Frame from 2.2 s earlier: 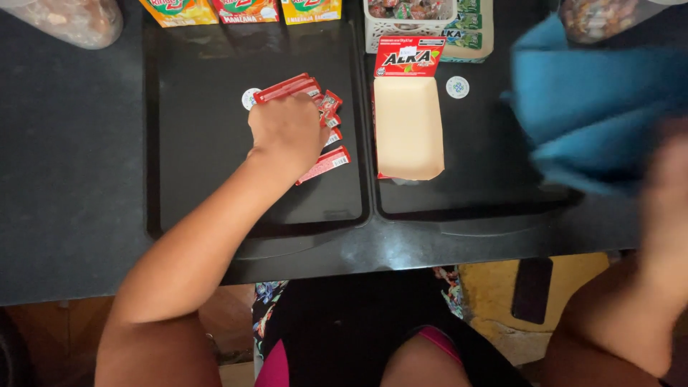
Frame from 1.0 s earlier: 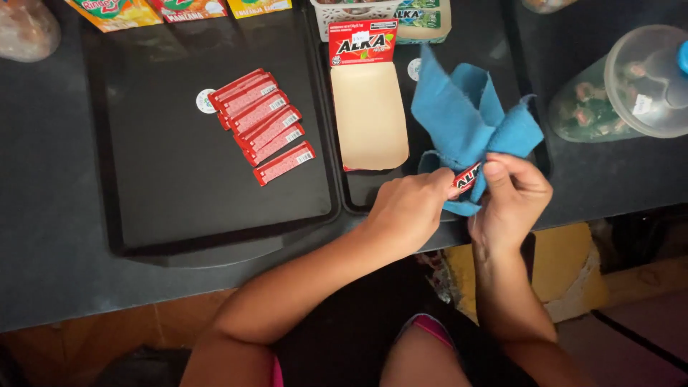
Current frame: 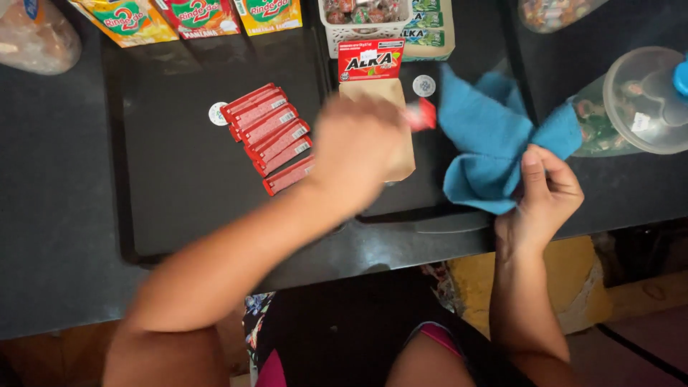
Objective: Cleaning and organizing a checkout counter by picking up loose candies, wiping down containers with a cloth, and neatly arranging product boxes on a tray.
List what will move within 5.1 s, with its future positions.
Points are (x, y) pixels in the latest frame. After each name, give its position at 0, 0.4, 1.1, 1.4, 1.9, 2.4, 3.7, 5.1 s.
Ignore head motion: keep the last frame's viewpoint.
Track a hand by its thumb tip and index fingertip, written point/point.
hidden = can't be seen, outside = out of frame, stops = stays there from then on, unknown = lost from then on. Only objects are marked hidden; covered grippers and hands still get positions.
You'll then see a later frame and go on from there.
blue cloth: (497, 142) (489, 137) (480, 134) (478, 137) (486, 137) (476, 132) (478, 145) (472, 139)
red Alka candy pack: (414, 116) (380, 97) (370, 97) stops
red Alka candy pack: hidden hidden hidden hidden (294, 135) (487, 138) (479, 162) (373, 112)
left hand: (383, 132)/(385, 131) (354, 95)/(361, 103) (369, 131)/(373, 123) (259, 158)/(275, 148) (278, 155)/(279, 145) (451, 168)/(466, 136) (458, 152)/(459, 155) (295, 110)/(310, 98)
right hand: (529, 155)/(529, 152) (508, 155)/(511, 150) (492, 157)/(496, 151) (496, 163)/(518, 139) (526, 160)/(523, 144) (469, 163)/(482, 169) (476, 171)/(510, 181) (490, 156)/(493, 167)

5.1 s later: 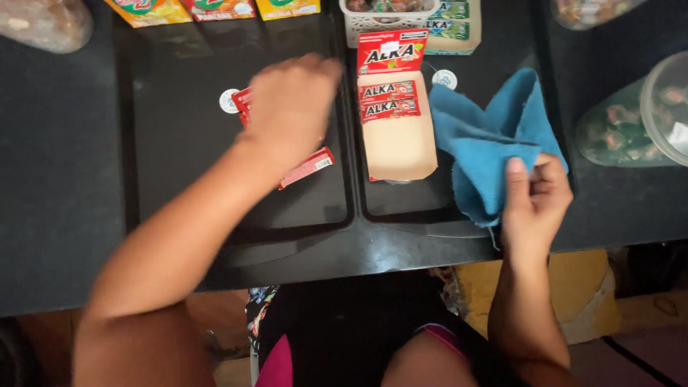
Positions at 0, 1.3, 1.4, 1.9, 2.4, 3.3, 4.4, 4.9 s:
blue cloth: (495, 142) (501, 134) (500, 134) (513, 131) (499, 138) (500, 136) (501, 139) (495, 140)
red Alka candy pack: hidden hidden hidden (505, 150) (473, 141) (401, 124) (392, 121) (392, 121)
red Alka candy pack: (306, 168) (306, 168) (306, 168) (306, 168) (306, 168) (306, 168) (313, 154) (479, 158)
left hand: (310, 101)/(327, 89) (481, 135)/(476, 154) (489, 140)/(483, 155) (498, 146)/(475, 154) (455, 142)/(454, 138) (375, 131)/(385, 125) (300, 164)/(304, 162) (470, 174)/(460, 169)
right hand: (513, 160)/(514, 172) (474, 160)/(482, 131) (479, 163)/(484, 154) (487, 161)/(492, 177) (497, 150)/(504, 174) (490, 174)/(512, 153) (480, 160)/(480, 144) (498, 183)/(493, 173)

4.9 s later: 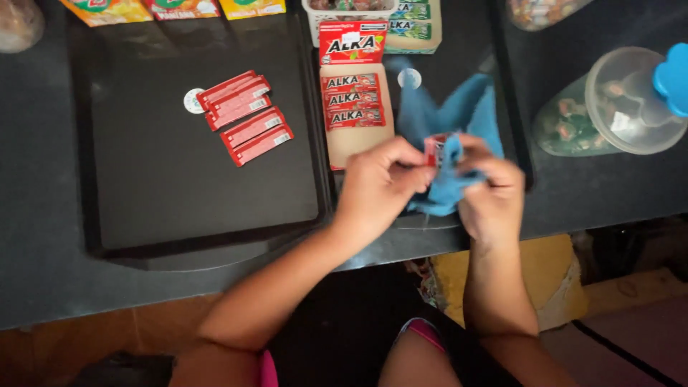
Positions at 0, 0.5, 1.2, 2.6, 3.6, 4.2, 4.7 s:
blue cloth: (451, 134) (447, 135) (459, 143) (460, 150) (453, 154) (469, 139) (467, 143)
red Alka candy pack: (435, 152) (418, 163) (435, 185) (361, 140) (355, 139) stops
red Alka candy pack: (262, 145) (262, 145) (262, 145) (262, 145) (265, 139) (449, 147) (442, 151)
left hand: (431, 168)/(422, 164) (417, 159)/(426, 159) (431, 171)/(434, 176) (354, 140)/(347, 132) (263, 148)/(274, 147) (443, 145)/(449, 156) (456, 129)/(453, 138)
right hand: (456, 176)/(452, 167) (423, 183)/(416, 181) (431, 189)/(427, 198) (442, 194)/(459, 141) (471, 159)/(482, 161) (452, 165)/(469, 145) (461, 157)/(455, 153)

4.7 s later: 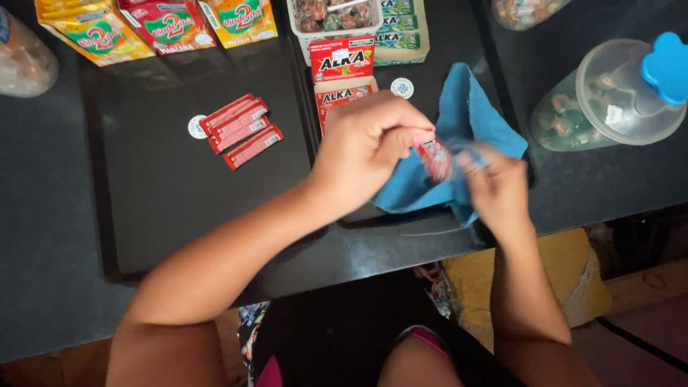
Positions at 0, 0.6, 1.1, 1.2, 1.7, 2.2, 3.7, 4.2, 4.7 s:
blue cloth: (460, 145) (448, 162) (457, 153) (454, 153) (451, 157) (450, 158) (444, 156) (446, 183) (454, 172)
red Alka candy pack: (432, 156) (450, 149) (363, 157) (362, 164) (355, 164) stops
red Alka candy pack: (254, 147) (254, 147) (254, 147) (254, 147) (259, 144) (264, 141) (475, 136) (436, 160) (445, 143)
left hand: (443, 134)/(441, 143) (445, 121)/(441, 124) (327, 156)/(336, 162) (332, 160)/(338, 162) (291, 129)/(296, 126) (253, 149)/(243, 153) (440, 165)/(450, 159) (434, 154)/(424, 152) (432, 140)/(417, 136)
right hand: (456, 159)/(450, 155) (459, 166)/(462, 180) (486, 145)/(487, 186) (478, 147)/(482, 185) (478, 176)/(482, 162) (438, 231)/(452, 192) (452, 161)/(443, 152) (449, 165)/(467, 153) (492, 138)/(492, 135)

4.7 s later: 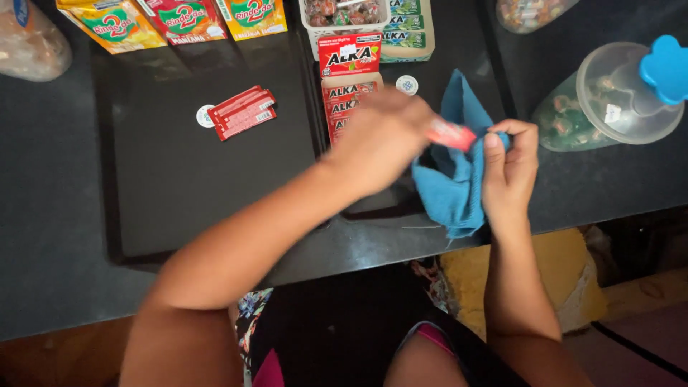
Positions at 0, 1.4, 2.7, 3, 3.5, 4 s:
blue cloth: (457, 167) (468, 157) (470, 156) (463, 161) stops
red Alka candy pack: (449, 134) (355, 83) stops
red Alka candy pack: (244, 111) (263, 100) (469, 143) (445, 132) (357, 99) (358, 100)
left hand: (437, 133)/(422, 129) (261, 122)/(249, 102) (465, 147)/(458, 151) (425, 114)/(422, 120) (340, 91)/(335, 91) (339, 109)/(336, 94)
right hand: (494, 134)/(495, 130) (506, 165)/(492, 154) (457, 162)/(461, 169) (467, 154)/(471, 167) (481, 141)/(487, 167) (470, 147)/(472, 164)

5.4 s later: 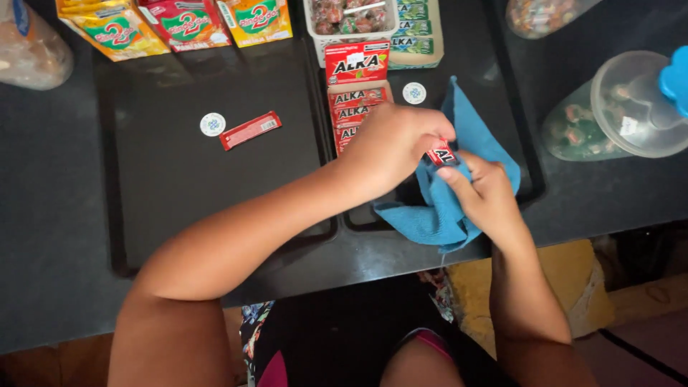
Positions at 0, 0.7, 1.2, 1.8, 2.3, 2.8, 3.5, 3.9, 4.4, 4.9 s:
blue cloth: (451, 183) (453, 184) (457, 170) (453, 173) (457, 175) (459, 171) (440, 195) (442, 193) (456, 183) (450, 188)
red Alka candy pack: (442, 156) (428, 156) (366, 130) (375, 129) stops
red Alka candy pack: (251, 130) (251, 130) (251, 130) (275, 122) (389, 134) (438, 158) (454, 162) (434, 166) (372, 145) (368, 147)
left hand: (444, 145)/(453, 146) (417, 143)/(423, 139) (354, 143)/(345, 127) (261, 117)/(263, 123) (370, 160)/(397, 131) (427, 151)/(435, 144) (442, 161)/(440, 162) (419, 176)/(425, 153) (358, 159)/(353, 132) (350, 217)/(352, 181)
right hand: (440, 173)/(442, 174) (457, 169)/(458, 180) (479, 145)/(485, 171) (479, 147)/(466, 161) (499, 145)/(457, 131) (504, 137)/(476, 107) (435, 175)/(444, 180) (447, 165)/(448, 177) (475, 155)/(481, 183) (446, 162)/(445, 126)

